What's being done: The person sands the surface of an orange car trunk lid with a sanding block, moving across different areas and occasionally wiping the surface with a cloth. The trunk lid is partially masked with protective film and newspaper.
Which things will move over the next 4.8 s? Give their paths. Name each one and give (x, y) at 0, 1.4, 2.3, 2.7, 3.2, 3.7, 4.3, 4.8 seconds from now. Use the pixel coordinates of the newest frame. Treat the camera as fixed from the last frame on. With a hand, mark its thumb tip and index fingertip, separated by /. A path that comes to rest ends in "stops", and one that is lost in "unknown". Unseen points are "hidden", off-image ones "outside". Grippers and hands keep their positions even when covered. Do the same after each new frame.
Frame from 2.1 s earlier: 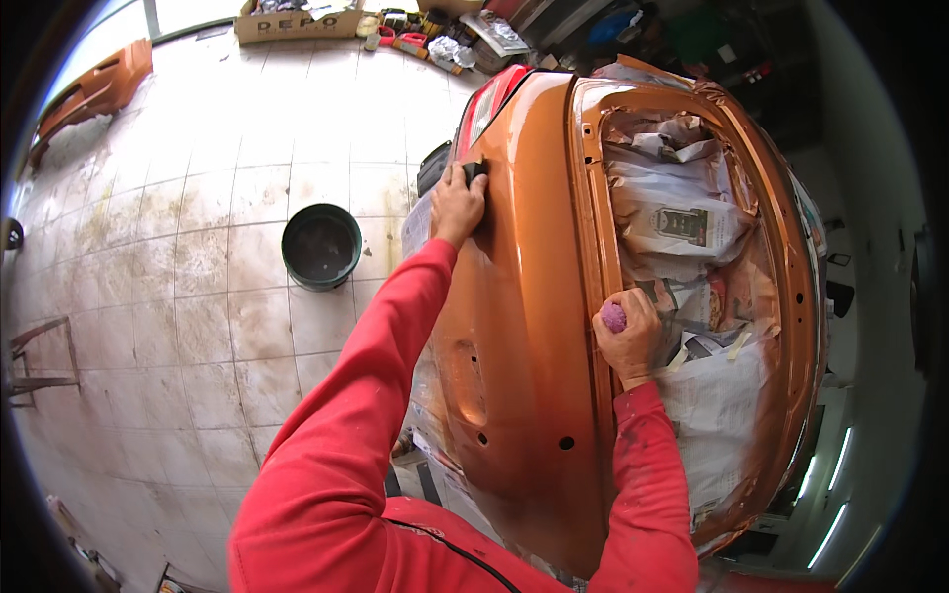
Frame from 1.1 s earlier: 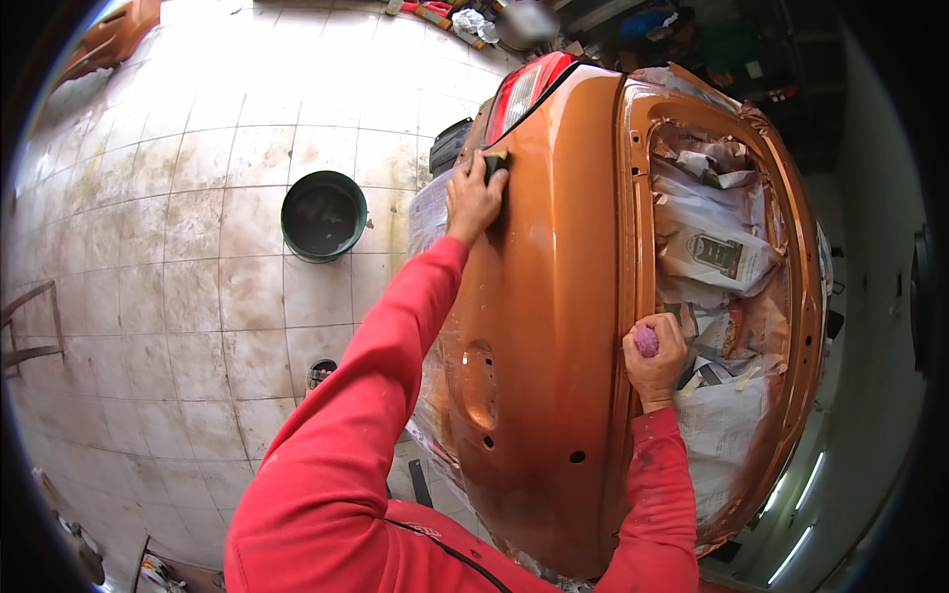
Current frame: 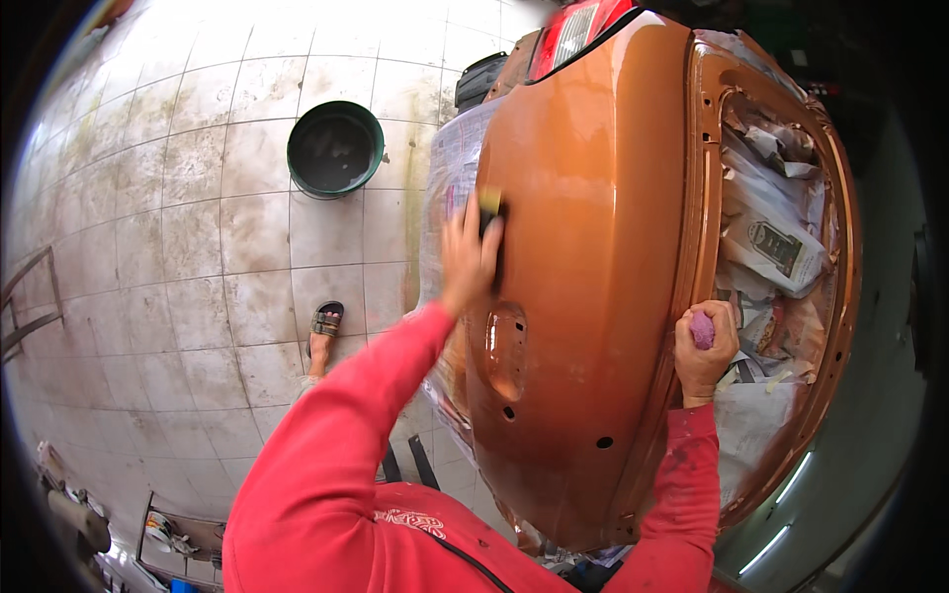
black and yellow sanding block: (489, 219) (459, 230) (480, 299) (486, 346) (471, 247) (473, 243) (483, 269) (491, 207)
pink cloth: (701, 329) (702, 251) (717, 271) (718, 279) (717, 266) (720, 264) (718, 273) (717, 277)
left hand: (497, 228)/(472, 195) (465, 249)/(453, 225) (477, 316)/(465, 282) (484, 362)/(471, 329) (477, 252)/(454, 220) (474, 240)/(460, 208) (487, 279)/(467, 250) (501, 214)/(474, 194)
right hand: (689, 312)/(698, 311) (686, 247)/(697, 242) (702, 264)/(711, 262) (704, 271)/(712, 269) (701, 259)/(710, 256) (703, 258)/(712, 256) (704, 263)/(711, 262) (703, 269)/(713, 268)

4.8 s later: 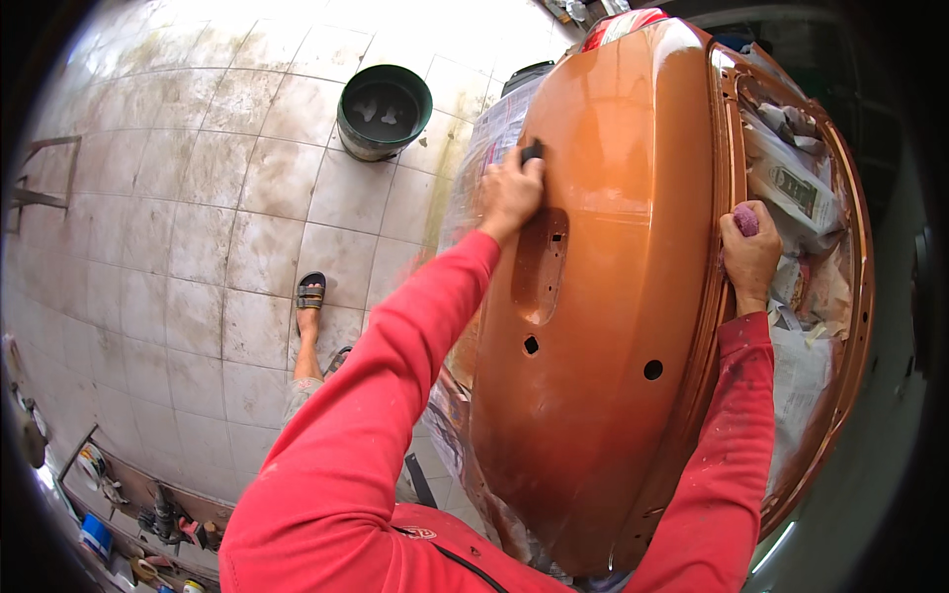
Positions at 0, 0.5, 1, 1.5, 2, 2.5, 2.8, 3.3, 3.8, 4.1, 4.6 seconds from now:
black and yellow sanding block: (531, 157) (585, 188) (537, 144) (519, 183) (519, 187) (601, 219) (578, 227) (545, 248) (552, 204) (539, 363) (554, 373)
pink cloth: (746, 221) (745, 226) (742, 214) (744, 218) (747, 215) (736, 215) (734, 212) (727, 200) (720, 193) (718, 201) (710, 190)
left hand: (541, 161)/(515, 146) (591, 200)/(572, 162) (545, 141)/(522, 124) (519, 185)/(502, 166) (521, 188)/(504, 169) (605, 234)/(590, 186) (580, 232)/(567, 188) (540, 263)/(540, 215) (549, 219)/(552, 175) (533, 382)/(539, 335) (553, 383)/(564, 340)
right hand: (732, 212)/(741, 213) (728, 219)/(736, 220) (727, 208)/(735, 208) (729, 210)/(736, 208) (732, 209)/(739, 208) (722, 208)/(731, 207) (721, 206)/(731, 203) (716, 193)/(726, 194) (712, 187)/(723, 181) (713, 199)/(724, 196) (708, 193)/(717, 189)

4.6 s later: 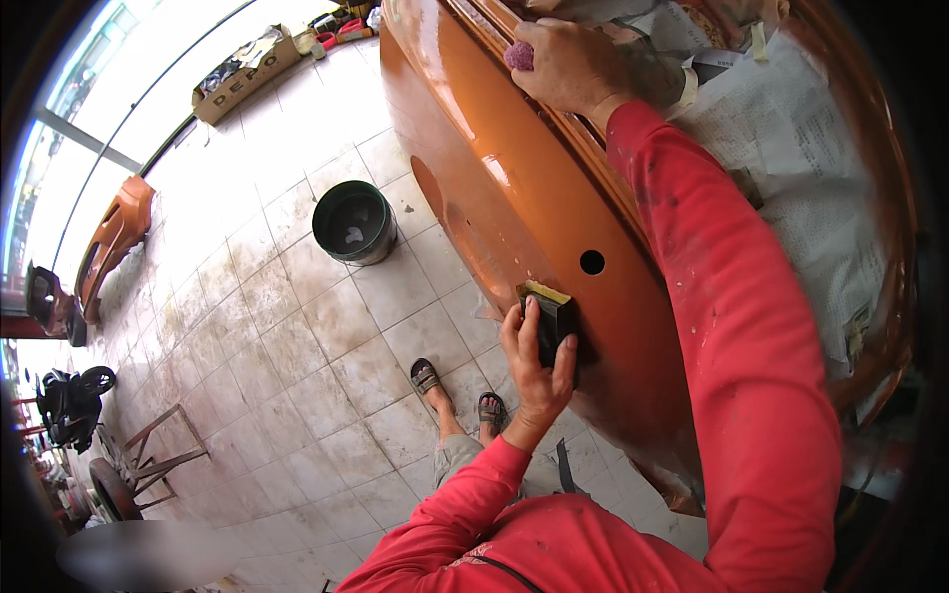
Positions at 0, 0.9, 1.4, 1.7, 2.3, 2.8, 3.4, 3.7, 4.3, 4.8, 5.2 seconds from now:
black and yellow sanding block: (549, 322) (546, 301) (408, 212) (350, 249) (356, 252) (353, 240) (350, 234) (304, 223) (266, 189) (263, 277) (270, 374)
pink cloth: (519, 56) (530, 56) (521, 52) (436, 61) (372, 239) (372, 235) (342, 217) (320, 204) (337, 126) (420, 59) (538, 257)
left hand: (562, 329)/(528, 292) (564, 318)/(522, 281) (371, 192)/(404, 169) (297, 245)/(360, 201) (348, 239)/(359, 242) (365, 237)/(364, 243) (362, 239)/(363, 245) (311, 215)/(316, 218) (270, 186)/(280, 179) (247, 255)/(271, 260) (257, 358)/(264, 360)
right hand: (518, 62)/(526, 47) (524, 62)/(534, 46) (513, 53)/(519, 29) (402, 75)/(427, 52) (514, 157)/(529, 83) (474, 149)/(553, 64) (458, 142)/(520, 59) (393, 197)/(426, 141) (330, 122)/(333, 115) (435, 61)/(422, 43) (562, 275)/(540, 259)

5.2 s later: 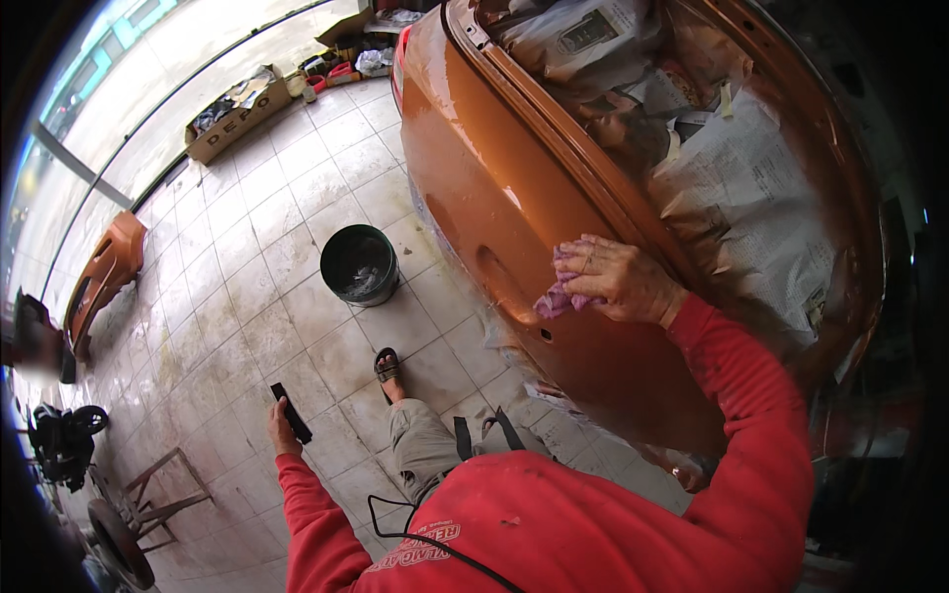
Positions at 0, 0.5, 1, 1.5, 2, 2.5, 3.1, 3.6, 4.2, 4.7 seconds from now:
black and yellow sanding block: (292, 414) (543, 267) (577, 267) (567, 297) (583, 328) (582, 332) (552, 279) (454, 233) (454, 223) (468, 252)
pink cloth: (565, 288) (547, 160) (548, 132) (544, 137) (552, 129) (552, 129) (547, 127) (541, 118) (567, 110) (568, 101)
left hand: (280, 398)/(284, 401) (562, 286)/(522, 244) (585, 285)/(561, 249) (581, 301)/(545, 282) (596, 335)/(559, 316) (597, 339)/(562, 321) (568, 283)/(528, 262) (453, 221)/(431, 227) (446, 216)/(434, 221) (465, 248)/(449, 249)
right hand: (584, 300)/(567, 289) (552, 150)/(553, 127) (550, 134)/(556, 117) (532, 154)/(551, 122) (539, 141)/(558, 120) (536, 137)/(557, 118) (540, 131)/(551, 117) (528, 131)/(545, 112) (547, 124)/(564, 102) (547, 116)/(566, 94)

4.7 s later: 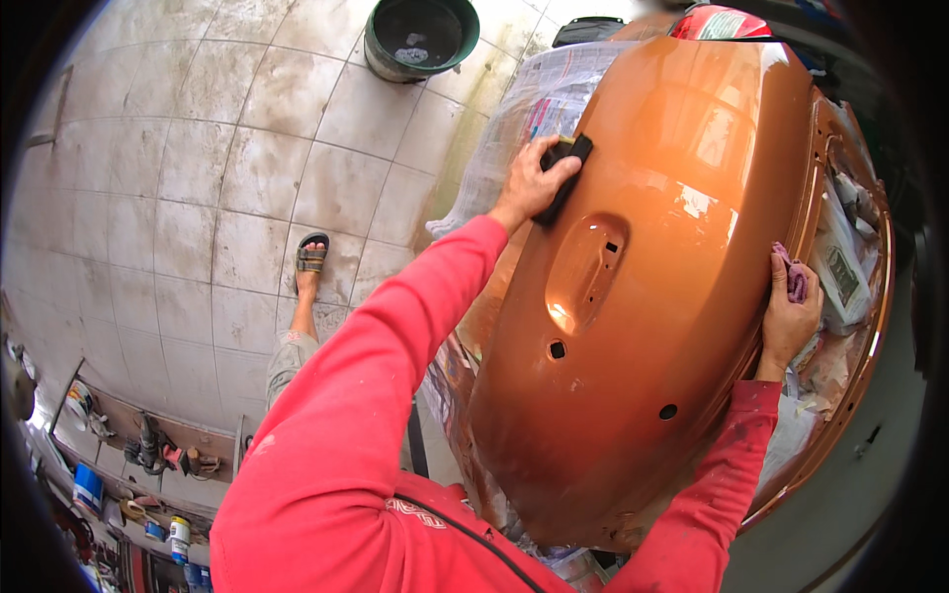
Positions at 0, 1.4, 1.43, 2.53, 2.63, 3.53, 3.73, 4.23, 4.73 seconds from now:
black and yellow sanding block: (562, 172) (599, 103) (595, 102) (539, 263) (534, 376) (541, 428) (563, 376) (580, 354) (530, 296)
pink cloth: (792, 277) (790, 312) (791, 310) (792, 273) (789, 278) (704, 368) stops
left hand: (570, 169)/(549, 144) (614, 91)/(596, 83) (609, 104)/(590, 91) (545, 278)/(530, 239) (537, 374)/(531, 332) (547, 423)/(556, 402) (569, 388)/(573, 350) (590, 369)/(585, 328) (551, 313)/(531, 274)
right hand: (776, 257)/(792, 268) (766, 299)/(789, 303) (765, 298)/(789, 303) (778, 254)/(792, 259) (781, 269)/(791, 270) (697, 368)/(714, 365) (688, 366)/(709, 361) (678, 361)/(715, 356) (682, 363)/(713, 366)

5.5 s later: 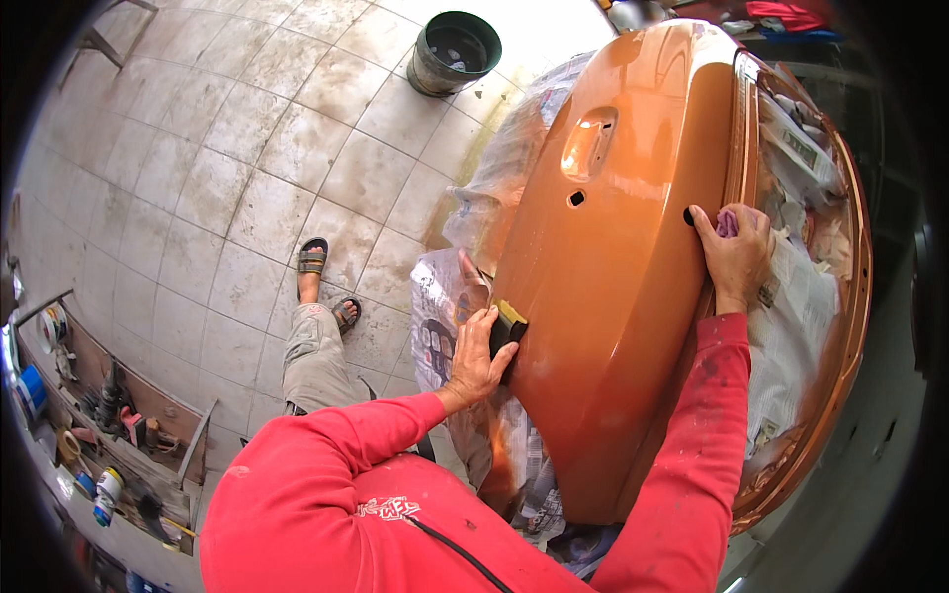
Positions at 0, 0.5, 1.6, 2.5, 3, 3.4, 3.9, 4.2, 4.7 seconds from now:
black and yellow sanding block: (504, 332) (496, 317) (548, 303) (541, 342) (590, 175) (573, 312) (587, 311) (575, 230) (549, 245)
pink cloth: (727, 224) (731, 228) (713, 214) (703, 194) (706, 195) (708, 208) (717, 221) stops
left hand: (519, 325)/(503, 289) (508, 309)/(492, 277) (549, 310)/(547, 262) (546, 339)/(554, 293) (608, 189)/(587, 138) (565, 323)/(574, 267) (586, 311)/(583, 253) (576, 247)/(561, 201) (548, 257)/(532, 214)
right hand: (698, 212)/(727, 217) (701, 214)/(729, 219) (683, 204)/(712, 207) (678, 197)/(704, 197) (679, 197)/(705, 194) (679, 208)/(708, 208) (689, 212)/(719, 216) stops

